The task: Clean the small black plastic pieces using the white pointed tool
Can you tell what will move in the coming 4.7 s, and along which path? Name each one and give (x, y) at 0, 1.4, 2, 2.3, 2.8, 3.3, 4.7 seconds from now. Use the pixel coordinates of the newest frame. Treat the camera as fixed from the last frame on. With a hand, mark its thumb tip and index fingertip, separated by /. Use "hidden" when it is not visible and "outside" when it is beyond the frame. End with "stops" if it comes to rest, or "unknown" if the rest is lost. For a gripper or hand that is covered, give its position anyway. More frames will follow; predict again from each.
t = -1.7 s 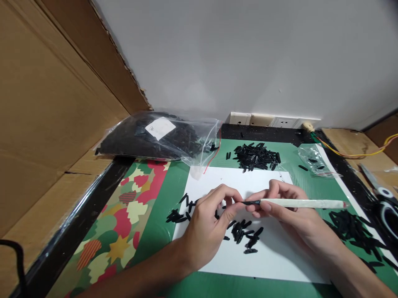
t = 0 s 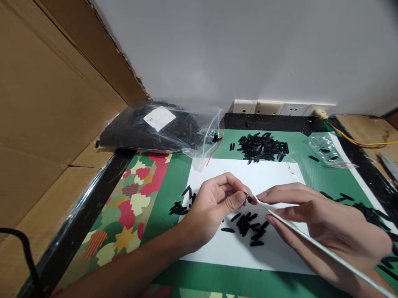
white pointed tool: (314, 243) (308, 247) (296, 254) (309, 246) (312, 249) (314, 249) (304, 242)
small black plastic piece: (248, 198) (250, 195) (255, 200) (251, 193) (251, 195) (251, 197) (256, 201)
left hand: (250, 193)/(244, 196) (250, 188)/(244, 193) (253, 195)/(246, 201) (250, 187)/(241, 194) (251, 193)/(242, 195) (252, 193)/(242, 195) (256, 202)/(249, 205)
right hand: (271, 215)/(274, 227) (275, 214)/(274, 228) (282, 226)/(274, 243) (282, 210)/(282, 226) (274, 214)/(277, 228) (273, 226)/(268, 231) (276, 213)/(280, 231)

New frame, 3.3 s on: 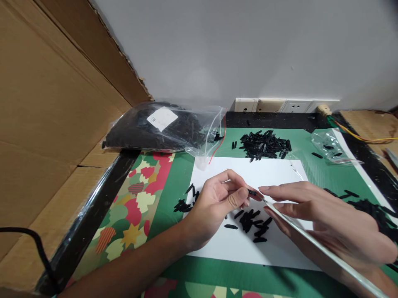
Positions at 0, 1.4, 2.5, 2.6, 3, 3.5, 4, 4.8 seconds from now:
white pointed tool: (316, 243) (306, 237) (330, 207) (330, 206) (327, 203) (322, 201) (320, 200) (328, 208)
left hand: (254, 189)/(245, 192) (258, 198)/(251, 201) (243, 195)/(248, 200) (243, 194)/(247, 200) (243, 193)/(247, 198) (245, 194)/(247, 191) (245, 193)/(248, 191) (245, 193)/(248, 200)
right hand: (275, 222)/(270, 226) (278, 209)/(282, 227) (274, 196)/(285, 205) (274, 196)/(285, 205) (275, 194)/(285, 202) (273, 191)/(287, 203) (273, 192)/(290, 204) (267, 195)/(282, 206)

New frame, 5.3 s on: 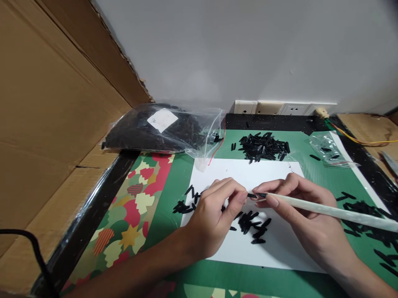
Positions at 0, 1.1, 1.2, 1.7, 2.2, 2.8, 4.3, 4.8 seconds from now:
white pointed tool: (327, 210) (320, 220) (314, 217) (323, 222) (325, 225) (294, 210) (305, 164) (286, 152)
small black plastic piece: (252, 195) (259, 209) (259, 209) (262, 211) (263, 212) (277, 180) hidden hidden
left hand: (245, 192)/(242, 209) (252, 210)/(255, 225) (252, 210)/(255, 224) (252, 213)/(255, 219) (255, 215)/(255, 219) (240, 195)/(247, 203) unknown
right hand: (267, 199)/(278, 208) (264, 203)/(262, 229) (265, 201)/(265, 231) (270, 204)/(264, 225) (267, 206)/(263, 226) (288, 183)/(289, 192) (310, 155)/(300, 148) (282, 148)/(286, 149)

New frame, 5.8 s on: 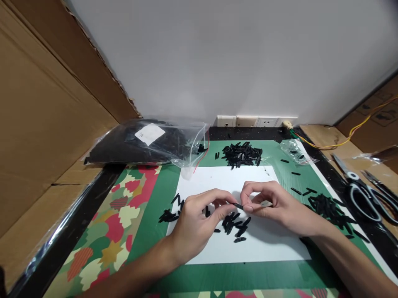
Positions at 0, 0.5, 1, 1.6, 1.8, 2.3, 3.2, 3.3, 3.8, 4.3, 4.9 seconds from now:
white pointed tool: (264, 203) (272, 202) (272, 202) (270, 200) (270, 200) (268, 201) (269, 199) (268, 197) (261, 192) (260, 189) (255, 188)
right hand: (242, 208)/(247, 211) (244, 207)/(249, 211) (244, 202)/(246, 207) (243, 202)/(242, 210) (243, 202)/(242, 211) (243, 203)/(243, 212) (243, 201)/(244, 212) (243, 199)/(247, 212) (239, 199)/(241, 210) (242, 199)/(245, 212) (240, 194)/(241, 211)

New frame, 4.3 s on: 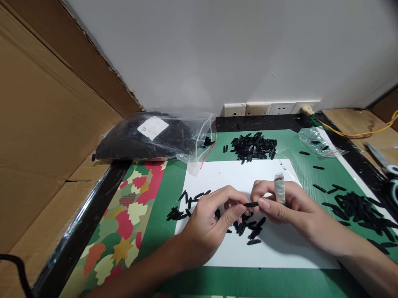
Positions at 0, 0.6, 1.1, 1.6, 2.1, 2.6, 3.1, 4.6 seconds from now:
white pointed tool: (280, 190) (273, 188) (266, 187) (264, 188) (276, 170) (264, 162) (274, 163) (288, 178)
left hand: (244, 206)/(249, 212) (242, 201)/(245, 210) (241, 200)/(243, 212) (242, 200)/(243, 213) (244, 222)/(242, 234) (249, 228)/(236, 240) (243, 220)/(235, 235) (239, 210)/(243, 215)
right hand: (257, 201)/(261, 216) (254, 196)/(255, 214) (253, 194)/(256, 216) (250, 197)/(254, 215) (282, 170)/(272, 164) (275, 160)/(268, 157) (282, 161)/(269, 160) (264, 178)/(269, 181)

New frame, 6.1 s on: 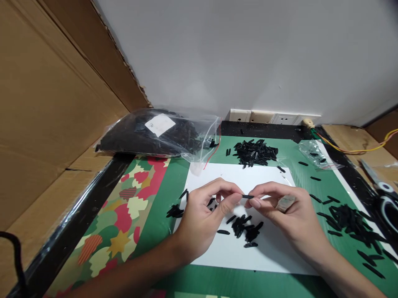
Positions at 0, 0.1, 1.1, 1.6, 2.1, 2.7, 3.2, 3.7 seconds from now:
white pointed tool: (285, 204) (285, 203) (289, 205) (267, 225) (261, 243) (263, 233) (268, 235) (278, 239)
right hand: (249, 200)/(249, 201) (249, 200)/(249, 201) (250, 204)/(251, 201) (264, 200)/(251, 196) (251, 206)/(241, 186) (258, 203)/(249, 197) (262, 203)/(252, 199) (261, 202)/(255, 201)

